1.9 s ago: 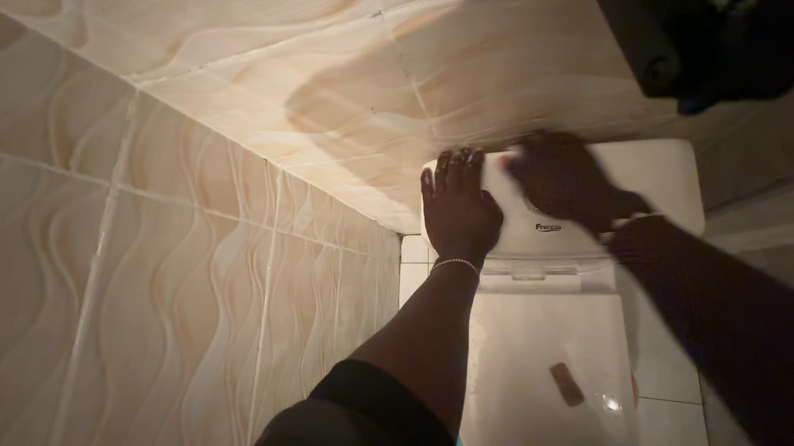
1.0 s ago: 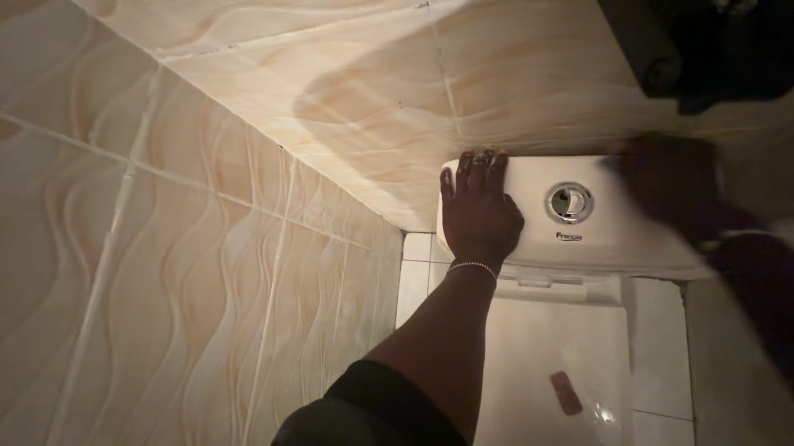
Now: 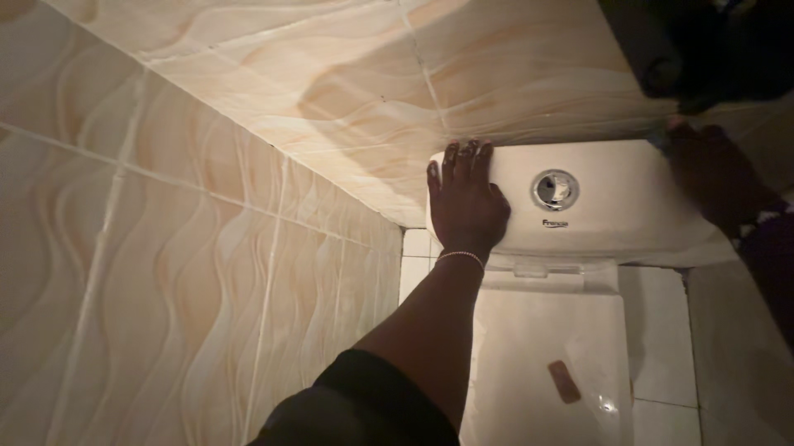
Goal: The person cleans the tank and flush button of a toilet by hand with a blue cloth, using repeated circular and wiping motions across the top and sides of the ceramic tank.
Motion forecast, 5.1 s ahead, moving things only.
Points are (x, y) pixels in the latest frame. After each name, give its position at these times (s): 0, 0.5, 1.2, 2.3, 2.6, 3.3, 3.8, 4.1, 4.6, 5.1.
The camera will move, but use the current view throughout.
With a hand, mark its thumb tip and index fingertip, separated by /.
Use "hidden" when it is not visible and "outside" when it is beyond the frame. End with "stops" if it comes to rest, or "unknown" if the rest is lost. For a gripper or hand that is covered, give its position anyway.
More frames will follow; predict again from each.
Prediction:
blue cloth: (660, 140) (652, 157) (668, 163) (663, 188) (649, 157) (658, 215) (633, 175) (579, 220) (447, 202) (430, 231)
left hand: (486, 184)/(482, 140) (486, 184)/(481, 139) (491, 182)/(485, 136) (493, 182)/(484, 135) (495, 181)/(485, 133) (496, 181)/(483, 132) (498, 176)/(485, 129) (481, 176)/(459, 140) (401, 210)/(412, 197) (403, 240)/(410, 227)
right hand: (670, 155)/(669, 150) (662, 152)/(669, 153) (663, 178)/(683, 161) (651, 185)/(689, 190) (656, 171)/(665, 183) (650, 211)/(664, 192) (606, 186)/(662, 136) (562, 242)/(585, 182) (466, 243)/(431, 209) (439, 223)/(426, 206)

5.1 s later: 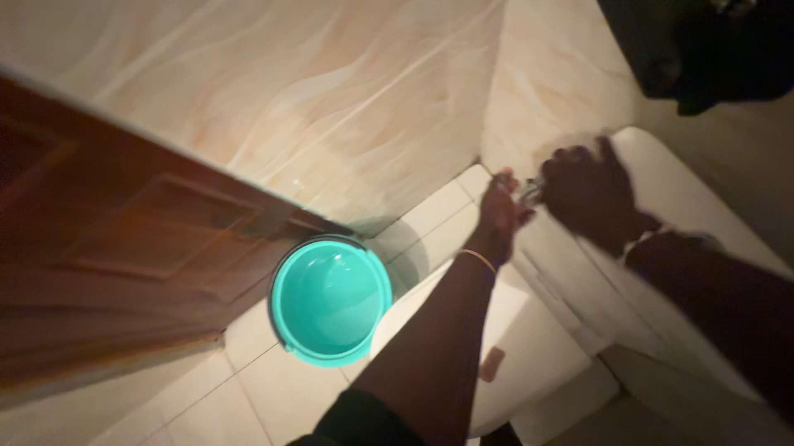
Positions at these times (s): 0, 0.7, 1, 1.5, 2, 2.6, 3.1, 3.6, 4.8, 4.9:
blue cloth: (535, 190) (585, 150) (616, 161) (657, 224) (706, 288) (684, 307) (645, 297) (675, 323) (670, 273) (665, 276)
left hand: (501, 172)/(511, 170) (510, 173)/(517, 170) (561, 185)/(543, 170) (583, 189)/(545, 161) (560, 174)/(527, 154) (563, 164)/(534, 144) (638, 194)/(620, 148) (655, 212)/(676, 164) (650, 207)/(674, 158) (651, 208)/(676, 157)
right hand: (550, 192)/(557, 169) (586, 163)/(598, 164) (607, 184)/(625, 173) (645, 230)/(650, 198) (652, 240)/(675, 208) (608, 321)/(668, 279) (599, 323)/(671, 286) (623, 323)/(721, 308) (633, 271)/(681, 265) (633, 269)/(682, 263)

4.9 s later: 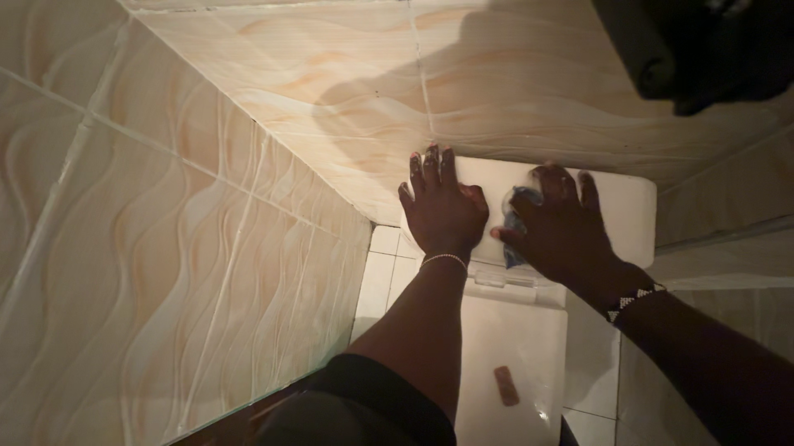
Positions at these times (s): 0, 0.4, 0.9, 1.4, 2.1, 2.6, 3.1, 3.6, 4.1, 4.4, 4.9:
blue cloth: (520, 221) (526, 223) (521, 210) (520, 220) (569, 209) (487, 199) (408, 189) (386, 191) hidden hidden hidden
left hand: (466, 189)/(445, 148) (467, 191)/(447, 149) (466, 191)/(446, 148) (465, 189)/(445, 148) (460, 191)/(445, 150) (439, 184)/(413, 155) (364, 194)/(393, 191) (368, 188)/(374, 172) (430, 192)/(382, 171) (446, 188)/(402, 161) (448, 196)/(405, 166)
right hand: (499, 235)/(521, 202) (530, 234)/(527, 214) (516, 215)/(534, 201) (512, 243)/(508, 231) (547, 263)/(551, 226) (492, 236)/(524, 172) (402, 282)/(389, 216) (416, 263)/(375, 222) (517, 199)/(544, 152) (465, 190)/(487, 149) (574, 220)/(599, 211)

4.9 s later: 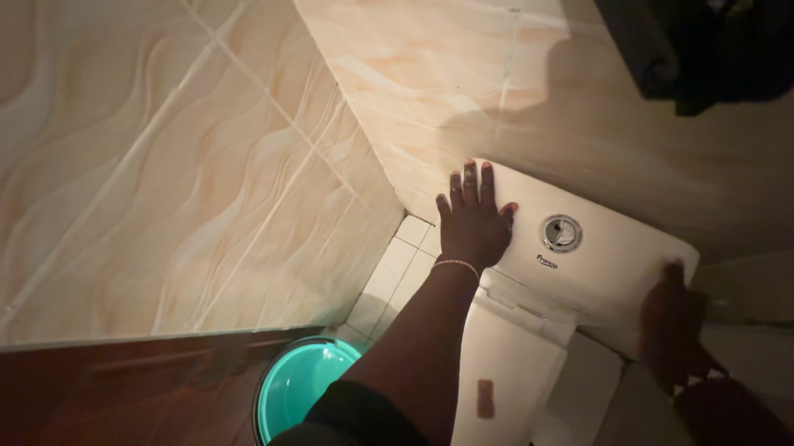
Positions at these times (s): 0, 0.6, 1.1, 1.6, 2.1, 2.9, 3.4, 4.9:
blue cloth: hidden hidden (419, 211) (523, 263) (617, 253) (644, 263) (571, 259) (502, 240)
left hand: (513, 204)/(482, 163) (485, 240)/(440, 216) (420, 234)/(411, 215) (481, 215)/(462, 193) (536, 207)/(516, 169) (532, 201)/(521, 169) (515, 199)/(511, 161) (427, 205)/(430, 195)
right hand: (621, 272)/(649, 273) (474, 173)/(494, 140) (437, 253)/(416, 220) (504, 323)/(486, 272) (577, 273)/(630, 228) (589, 288)/(649, 249) (549, 331)/(568, 275) (503, 326)/(496, 256)

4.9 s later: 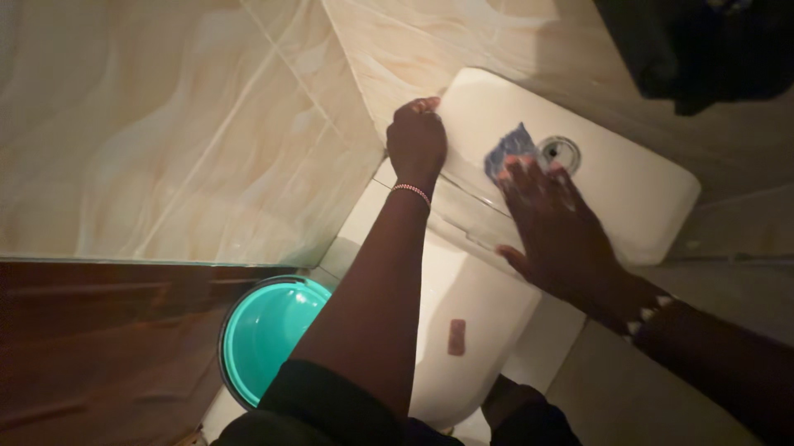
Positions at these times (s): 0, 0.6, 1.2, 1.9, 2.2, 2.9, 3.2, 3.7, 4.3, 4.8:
blue cloth: (510, 152) (461, 169) (424, 162) (417, 156) (410, 156) (450, 89) (525, 113) (656, 157) (690, 191) (715, 217)
left hand: (429, 116)/(433, 106) (396, 91)/(418, 104) (363, 99)/(376, 105) (355, 120)/(378, 127) (357, 122)/(374, 125) (378, 110)/(391, 109) (466, 116)/(432, 87) (524, 116)/(524, 78) (539, 119)/(539, 82) (540, 122)/(541, 84)
right hand: (499, 248)/(501, 170) (465, 195)/(458, 152) (445, 216)/(439, 204) (417, 147)/(430, 151) (421, 154)/(428, 156) (460, 94)/(467, 90) (549, 121)/(566, 130) (632, 161)/(650, 172) (677, 188)/(686, 180) (675, 210)/(701, 230)

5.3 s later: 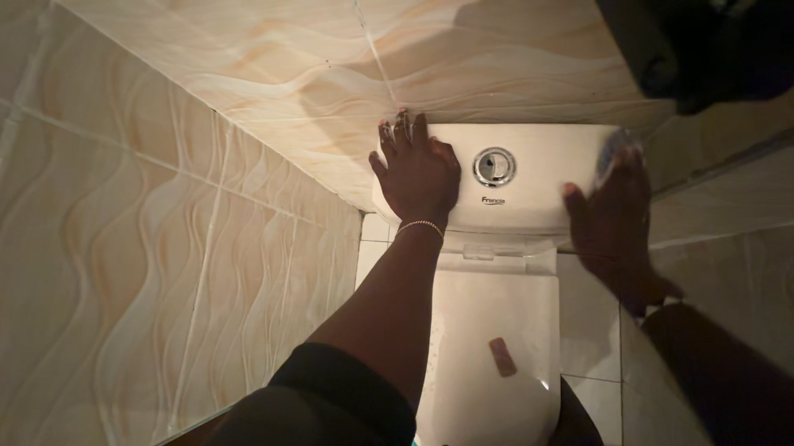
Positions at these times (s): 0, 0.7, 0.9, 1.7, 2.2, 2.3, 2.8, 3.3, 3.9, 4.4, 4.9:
blue cloth: (614, 152) (557, 144) (575, 152) (466, 183) (456, 163) (479, 191) (449, 147) (533, 124) (463, 170) (404, 208) (442, 259)
left hand: (434, 143)/(417, 114) (432, 145)/(416, 114) (428, 143)/(414, 111) (412, 145)/(401, 110) (418, 154)/(407, 119) (414, 155)/(405, 120) (406, 155)/(411, 129) (386, 179)/(353, 177) (441, 216)/(382, 171) (317, 229)/(325, 210) (303, 238)/(311, 223)
right hand: (566, 177)/(625, 139) (529, 208)/(567, 152) (526, 229)/(560, 166) (462, 255)/(472, 192) (459, 236)/(458, 173) (477, 260)/(480, 198) (443, 220)/(454, 155) (500, 171)/(534, 122) (453, 159)/(459, 139) (427, 280)/(398, 230) (482, 284)/(440, 265)

